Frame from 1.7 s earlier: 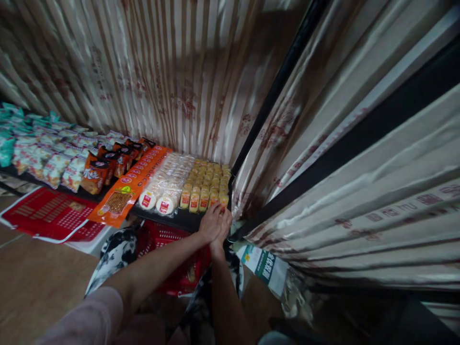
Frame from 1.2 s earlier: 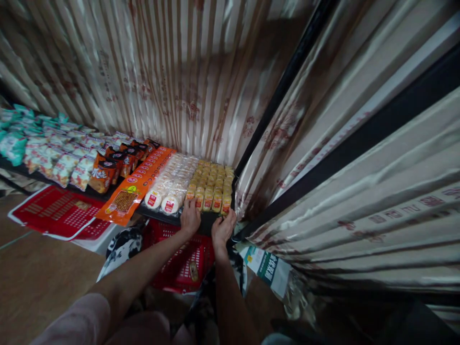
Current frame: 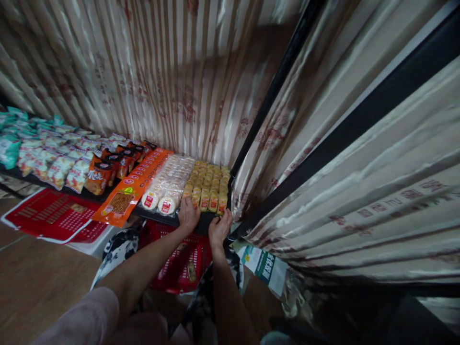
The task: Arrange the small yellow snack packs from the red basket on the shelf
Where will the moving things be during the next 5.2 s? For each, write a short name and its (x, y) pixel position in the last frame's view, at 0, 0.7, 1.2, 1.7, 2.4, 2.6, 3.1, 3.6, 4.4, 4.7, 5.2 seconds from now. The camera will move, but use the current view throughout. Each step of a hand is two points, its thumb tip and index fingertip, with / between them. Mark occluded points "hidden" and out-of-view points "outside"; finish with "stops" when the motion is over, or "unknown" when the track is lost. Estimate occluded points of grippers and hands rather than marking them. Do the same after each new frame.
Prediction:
left hand: (196, 207)/(192, 199) (208, 213)/(204, 197) (216, 210)/(213, 197) (213, 211)/(216, 198) (202, 208)/(201, 199) (203, 208)/(201, 201) (202, 206)/(200, 202) (202, 206)/(201, 203) (189, 199)/(193, 191) (198, 207)/(202, 196) (218, 218)/(226, 210)

